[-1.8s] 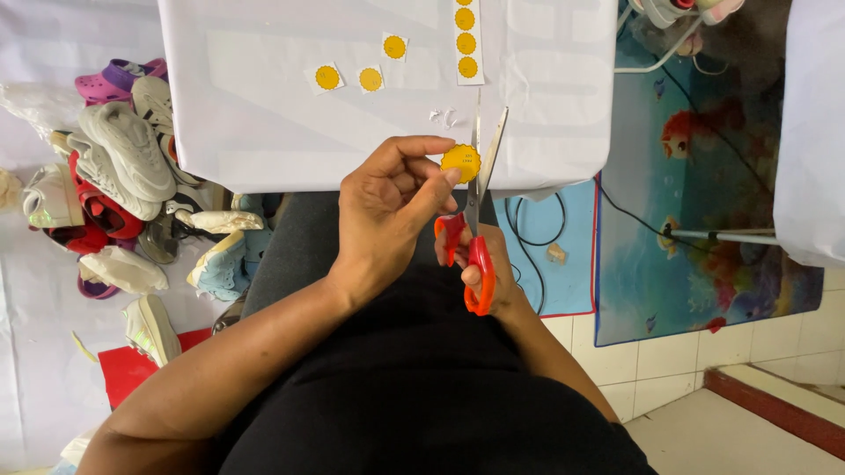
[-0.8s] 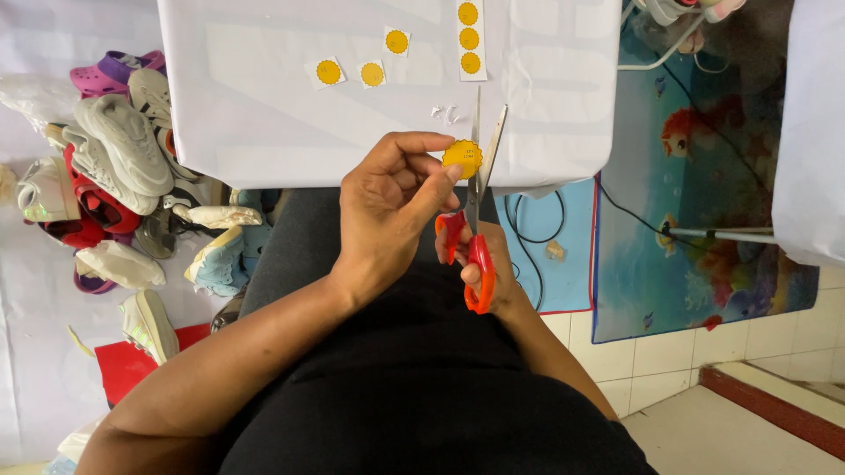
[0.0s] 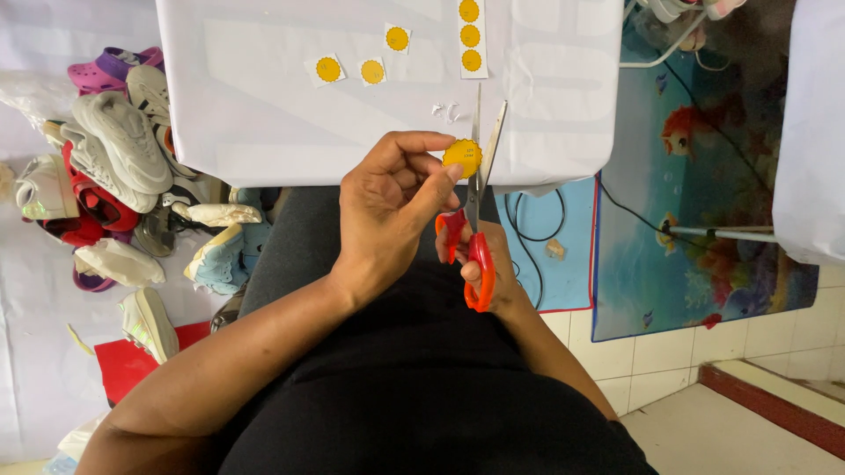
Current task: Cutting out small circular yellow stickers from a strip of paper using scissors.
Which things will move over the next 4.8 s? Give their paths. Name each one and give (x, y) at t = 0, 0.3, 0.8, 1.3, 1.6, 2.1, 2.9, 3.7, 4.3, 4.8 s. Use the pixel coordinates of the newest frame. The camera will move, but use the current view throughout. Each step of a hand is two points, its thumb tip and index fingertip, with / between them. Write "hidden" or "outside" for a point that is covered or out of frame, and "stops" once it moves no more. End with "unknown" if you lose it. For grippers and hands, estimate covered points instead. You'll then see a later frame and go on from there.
round yellow sticker: (462, 158) (461, 159) (461, 161) (463, 161) (465, 161) (463, 163) (446, 147) stops
left hand: (452, 170)/(451, 142) (451, 170)/(450, 141) (455, 174)/(447, 147) (458, 174)/(449, 149) (460, 175)/(450, 150) (460, 175)/(450, 151) (435, 147)/(442, 120) (434, 153)/(436, 131) stops

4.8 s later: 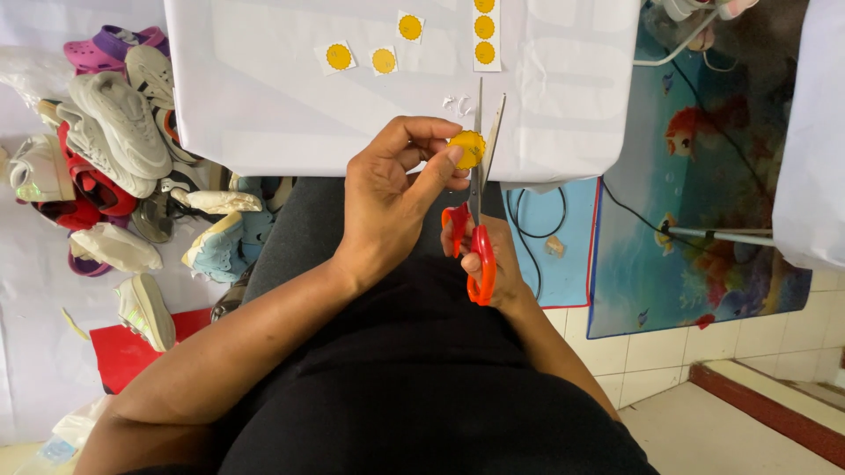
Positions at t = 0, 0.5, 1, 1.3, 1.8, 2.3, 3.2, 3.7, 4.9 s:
red-handled scissors: (477, 210) (480, 208) (483, 209) (483, 208) (483, 208) (481, 207) (478, 208) (493, 161) (518, 159)
round yellow sticker: (466, 149) (470, 148) (475, 152) (476, 152) (476, 155) (474, 154) (466, 147) (438, 121) (362, 117)
left hand: (454, 151)/(456, 130) (456, 151)/(459, 132) (460, 155)/(461, 136) (463, 155)/(462, 136) (466, 160)/(462, 142) (465, 158)/(459, 140) (457, 142)/(463, 121) (433, 133)/(424, 107) (463, 181)/(450, 118)
right hand: (461, 259)/(442, 251) (463, 253)/(443, 248) (463, 254)/(444, 247) (463, 252)/(446, 248) (463, 252)/(446, 248) (461, 242)/(445, 247) (462, 254)/(447, 248) (516, 174)/(458, 217) (543, 172)/(476, 194)

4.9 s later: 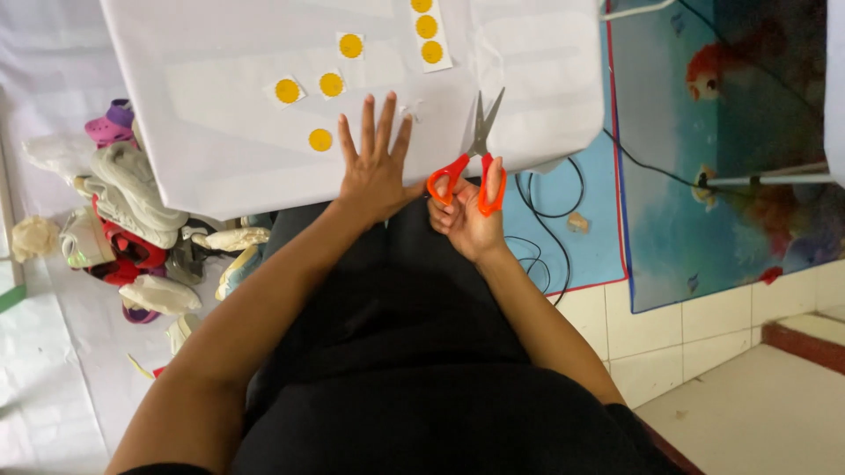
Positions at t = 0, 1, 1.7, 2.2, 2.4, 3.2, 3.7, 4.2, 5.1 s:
red-handled scissors: (477, 150) (526, 180) (534, 175) (544, 184) (538, 177) (526, 178) (527, 176) (531, 175) (472, 151)
left hand: (432, 180)/(408, 119) (445, 173)/(432, 113) (450, 204)/(461, 155) (370, 131)/(378, 144) (418, 185)/(419, 177) (427, 204)/(431, 200) (430, 194)/(425, 194) (444, 205)/(437, 203) (432, 175)/(391, 111)
right hand: (505, 160)/(440, 194) (548, 198)/(490, 234) (549, 190)/(501, 230) (559, 202)/(507, 239) (558, 202)/(500, 235) (545, 201)/(491, 236) (547, 197)/(491, 233) (548, 196)/(495, 230) (492, 162)/(446, 197)

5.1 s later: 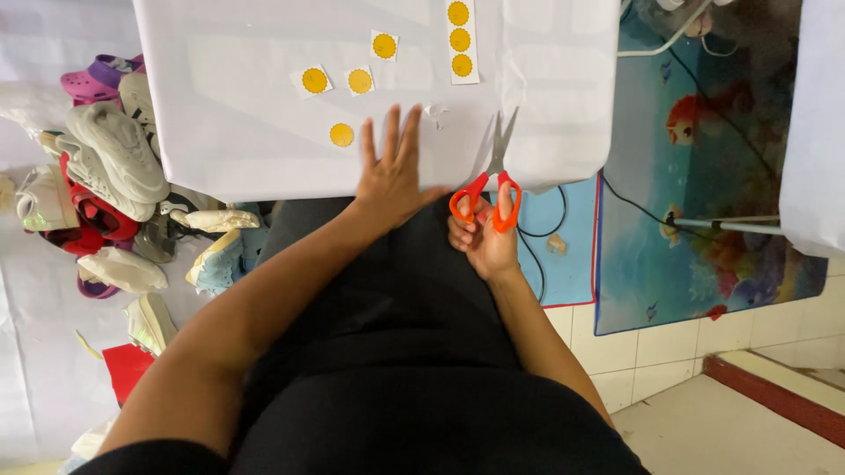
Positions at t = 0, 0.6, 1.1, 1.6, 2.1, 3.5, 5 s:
red-handled scissors: (495, 170) (510, 169) (511, 168) (487, 182) (485, 188) (456, 201) (465, 226)
round yellow sticker: (342, 135) (342, 135) (342, 135) (342, 135) (342, 135) (339, 145) (432, 136)
left hand: (449, 188)/(417, 121) (431, 182)/(433, 129) (452, 144)/(442, 92) (382, 141)/(365, 144) (339, 139)/(328, 113) (336, 156)/(330, 134) (431, 146)/(428, 117)
right hand: (514, 182)/(463, 211) (529, 182)/(476, 206) (524, 177)/(478, 207) (509, 198)/(458, 231) (466, 221)/(445, 233) (416, 255)/(422, 237) (436, 282)/(432, 268)

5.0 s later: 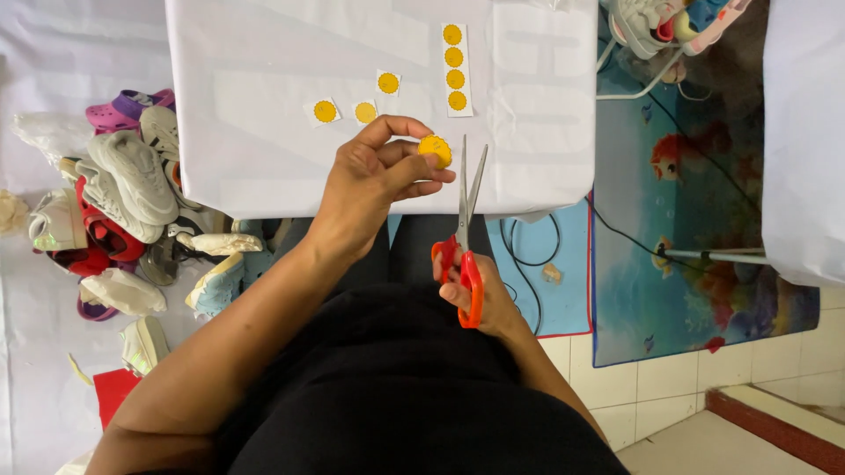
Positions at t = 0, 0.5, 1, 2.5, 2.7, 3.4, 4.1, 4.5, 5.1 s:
red-handled scissors: (463, 239) (459, 232) (461, 225) (501, 200) (483, 195) (481, 135) (482, 142) (482, 142) (490, 134)
round yellow sticker: (434, 152) (439, 163) (439, 164) (419, 169) (402, 156) (460, 36) (469, 48) (473, 52) (472, 66)
left hand: (434, 160)/(431, 137) (443, 167)/(431, 159) (441, 166)/(444, 141) (422, 165)/(422, 161) (405, 153)/(404, 146) (464, 41)/(468, 15) (474, 52)/(476, 27) (485, 57)/(480, 35) (476, 76)/(474, 46)
right hand: (436, 290)/(433, 279) (432, 289)/(429, 273) (432, 279)/(430, 269) (459, 227)/(465, 206) (441, 229)/(449, 202) (477, 174)/(453, 154) (481, 188)/(455, 149) (479, 187)/(455, 145) (471, 174)/(453, 145)

